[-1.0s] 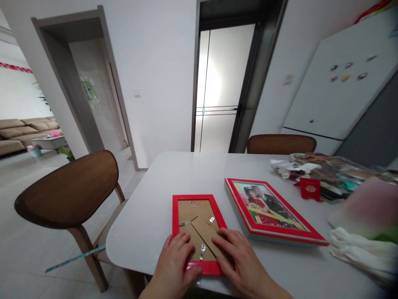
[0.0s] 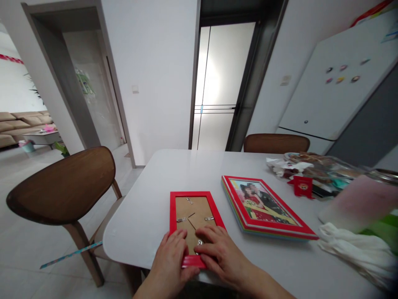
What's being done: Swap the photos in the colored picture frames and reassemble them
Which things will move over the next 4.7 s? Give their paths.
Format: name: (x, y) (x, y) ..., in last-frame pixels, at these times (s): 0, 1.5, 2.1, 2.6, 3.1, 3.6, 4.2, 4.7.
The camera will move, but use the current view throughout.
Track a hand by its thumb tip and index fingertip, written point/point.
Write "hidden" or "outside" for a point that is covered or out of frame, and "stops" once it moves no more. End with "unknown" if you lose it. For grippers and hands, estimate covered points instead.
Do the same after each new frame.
red picture frame: (197, 228) (197, 228) (197, 228) (197, 228) (219, 212) (247, 192) (270, 200) (200, 181)
purple wedding photo with cream paper back: hidden hidden hidden hidden hidden (240, 189) (267, 197) (200, 179)
red picture frame: (264, 205) (264, 205) (264, 205) (264, 205) (264, 205) (264, 205) (261, 226) (198, 202)
stacked green and blue picture frames: (261, 233) (261, 233) (261, 233) (261, 233) (261, 233) (261, 233) (260, 230) (197, 205)
left hand: (195, 272)/(191, 254) (192, 276)/(189, 259) (192, 277)/(190, 260) (191, 280)/(189, 257) unknown
right hand: (204, 256)/(195, 257) (179, 222)/(178, 224) (179, 220)/(177, 224) (189, 198)/(190, 201) (217, 192)/(212, 191) (258, 197)/(244, 191) (289, 202)/(283, 207) (216, 187)/(208, 188)

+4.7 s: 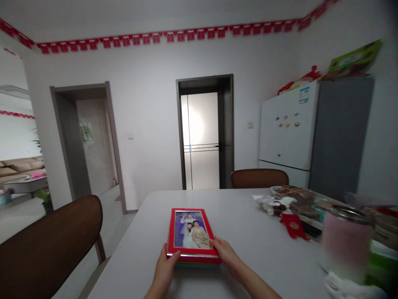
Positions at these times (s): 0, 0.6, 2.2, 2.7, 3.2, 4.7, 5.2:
red picture frame: (191, 233) (178, 228) (178, 234) outside outside outside outside
purple wedding photo with cream paper back: (191, 230) (178, 226) (179, 231) hidden hidden hidden hidden
red picture frame: (193, 260) (180, 230) stops
stacked green and blue picture frames: (193, 265) (173, 262) stops
left hand: (182, 246)/(176, 238) (161, 231)/(147, 219) (170, 253)/(175, 260) outside outside outside/(164, 291) outside/(163, 290)
right hand: (209, 239)/(201, 240) (198, 229)/(201, 210) (188, 266)/(180, 254) (232, 273)/(216, 268) outside/(212, 281) outside outside

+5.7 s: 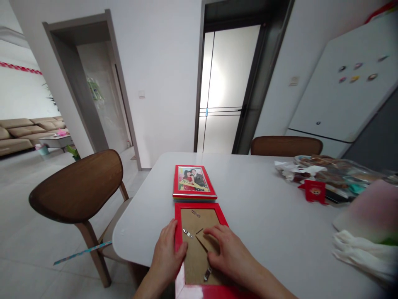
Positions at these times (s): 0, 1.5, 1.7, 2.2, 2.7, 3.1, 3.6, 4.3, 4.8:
red picture frame: (205, 251) (220, 249) stops
brown backing board: (204, 247) (146, 241) (146, 241) (146, 241) (146, 241) (146, 241) (146, 241) (153, 243) (173, 235)
purple wedding photo with cream paper back: hidden (200, 218) (177, 236) (179, 243) (178, 241) (183, 218) (224, 245) (215, 244) (220, 240)
left hand: (182, 241)/(177, 221) (201, 259)/(205, 225) (161, 248)/(154, 226) (154, 262)/(155, 244) (176, 286)/(188, 251) (179, 241)/(175, 220) (199, 275)/(198, 245) (150, 279)/(158, 247) (151, 265)/(158, 242)
right hand: (215, 252)/(204, 234) (233, 229)/(232, 208) (237, 229)/(232, 215) (238, 232)/(236, 220) (197, 233)/(196, 214) (201, 218)/(198, 209) (231, 229)/(222, 213) (202, 234)/(196, 225) (189, 275)/(178, 240)

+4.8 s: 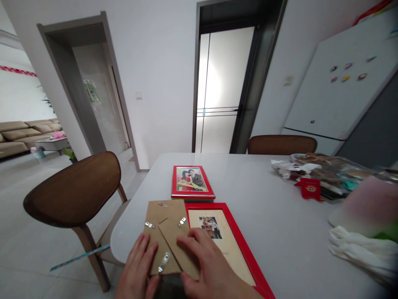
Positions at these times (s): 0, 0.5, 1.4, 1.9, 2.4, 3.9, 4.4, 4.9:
brown backing board: (170, 237) (223, 240) (223, 238) (225, 239) (224, 237) hidden hidden (219, 234)
crumpled white wipe: (356, 244) (356, 244) (356, 244) (356, 244) (356, 244) (331, 258) hidden hidden
left hand: (150, 268)/(157, 245) (212, 287)/(212, 257) outside/(210, 282) outside/(210, 283) outside/(209, 285) unknown
right hand: (188, 277)/(177, 242) (247, 277)/(233, 251) (237, 238)/(227, 233) (239, 240)/(229, 234) (238, 239)/(230, 236) (346, 256)/(332, 247) unknown

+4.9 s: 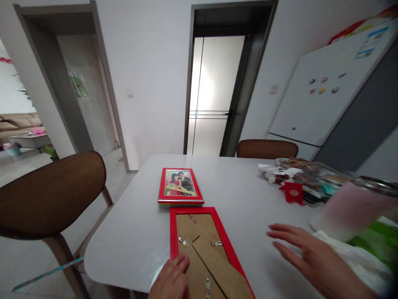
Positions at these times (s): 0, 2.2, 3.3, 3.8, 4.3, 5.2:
red picture frame: (204, 253) (258, 250) (252, 230) stops
brown backing board: (204, 253) (231, 250) hidden hidden hidden hidden
purple wedding photo with cream paper back: hidden (261, 243) (251, 228) stops
red picture frame: (180, 186) (180, 186) (178, 185) (184, 232) (188, 258) (186, 260)
photo of couple in red dress and dark suit: (180, 184) (180, 184) (179, 183) (189, 231) hidden hidden
left hand: (188, 290)/(186, 293) (272, 293)/(227, 235) (177, 214)/(174, 213) (178, 243)/(175, 223) unknown
right hand: (271, 237)/(267, 236) (266, 251)/(249, 242) (185, 205)/(181, 195) (199, 225)/(195, 207) (210, 254)/(206, 228) (202, 238)/(197, 243)

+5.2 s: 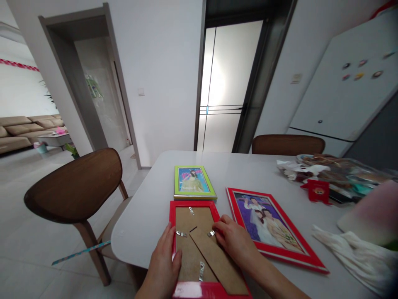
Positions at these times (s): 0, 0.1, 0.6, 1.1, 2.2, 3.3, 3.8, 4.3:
brown backing board: (201, 245) (201, 245) (201, 245) (201, 245) (202, 245) (149, 247) (145, 246) (145, 246)
photo of couple in red dress and dark suit: hidden hidden hidden hidden hidden (205, 247) (201, 230) (170, 241)
left hand: (177, 250)/(177, 227) (177, 250)/(176, 227) (175, 250)/(175, 228) (176, 250)/(175, 228) (178, 251)/(177, 228) (138, 236)/(134, 221) (221, 273)/(224, 239) (142, 261)/(137, 241)
right hand: (218, 231)/(213, 235) (217, 231)/(213, 235) (190, 230)/(188, 229) (193, 214)/(190, 212) (208, 255)/(204, 238) (233, 245)/(226, 222) (227, 235)/(227, 208) (231, 241)/(226, 227)

